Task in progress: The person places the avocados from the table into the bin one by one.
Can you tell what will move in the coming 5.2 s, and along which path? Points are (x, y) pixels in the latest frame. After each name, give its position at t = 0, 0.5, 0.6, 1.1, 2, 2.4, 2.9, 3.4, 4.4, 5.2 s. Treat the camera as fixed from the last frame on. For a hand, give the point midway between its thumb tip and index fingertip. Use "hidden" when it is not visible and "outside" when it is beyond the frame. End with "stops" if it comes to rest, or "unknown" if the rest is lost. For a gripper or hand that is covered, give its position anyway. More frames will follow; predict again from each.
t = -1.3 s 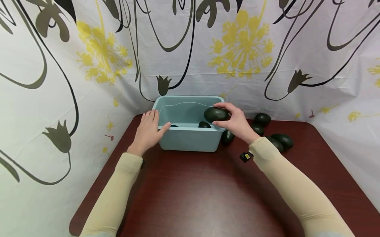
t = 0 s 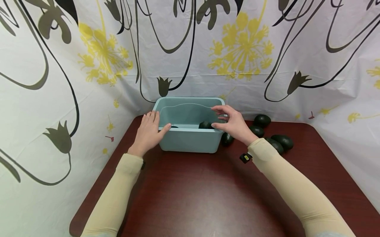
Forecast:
dark green avocado: (197, 123) (187, 128) stops
right hand: (216, 117) (216, 117) (216, 117) (218, 117) (230, 115) (234, 117) (235, 119) (234, 125) (231, 133) (229, 133)

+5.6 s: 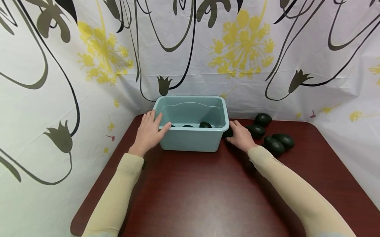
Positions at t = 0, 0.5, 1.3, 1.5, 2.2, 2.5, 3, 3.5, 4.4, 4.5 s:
dark green avocado: (228, 132) (229, 130) (231, 129) (232, 130) (235, 132) (237, 133) (243, 133) (245, 132) (245, 129) (245, 129)
right hand: (229, 131) (231, 128) (232, 129) (234, 130) (235, 132) (237, 132) (243, 131) (246, 130) (247, 127) (247, 127)

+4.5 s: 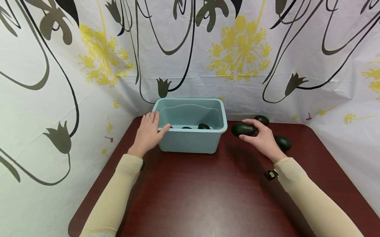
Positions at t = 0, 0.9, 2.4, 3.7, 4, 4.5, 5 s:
dark green avocado: (243, 130) (244, 125) (237, 118) (227, 118) (224, 118) stops
right hand: (245, 128) (246, 124) (240, 117) (229, 117) (227, 117) stops

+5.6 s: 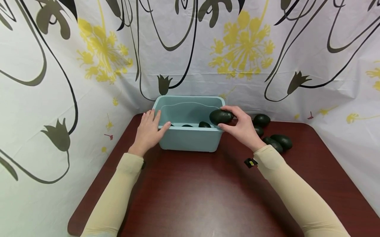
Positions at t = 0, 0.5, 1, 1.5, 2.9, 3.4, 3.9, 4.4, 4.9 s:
dark green avocado: (221, 117) (206, 124) (206, 124) hidden hidden hidden hidden hidden hidden
right hand: (223, 117) (224, 117) (227, 118) (230, 119) (247, 130) (252, 131) (258, 133) (265, 136) (269, 138)

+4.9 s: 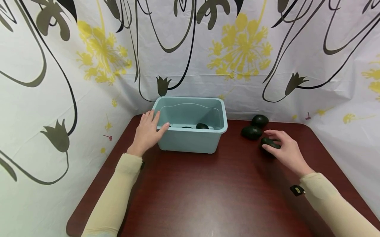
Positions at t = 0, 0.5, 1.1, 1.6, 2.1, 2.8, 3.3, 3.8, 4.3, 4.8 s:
dark green avocado: (270, 145) (270, 145) (270, 147) (270, 147) (265, 148) (264, 151) (264, 151) (265, 149) (264, 146) (264, 144)
right hand: (267, 139) (270, 142) (273, 144) (273, 146) (268, 147) (265, 150) (266, 150) (266, 148) (266, 145) (265, 144)

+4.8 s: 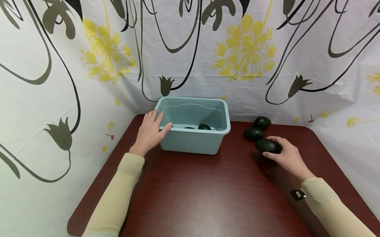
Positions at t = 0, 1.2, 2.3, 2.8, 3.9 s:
dark green avocado: (268, 146) (266, 139) (261, 130) (257, 126) (244, 119)
right hand: (269, 146) (268, 139) (264, 129) (260, 126) (247, 118)

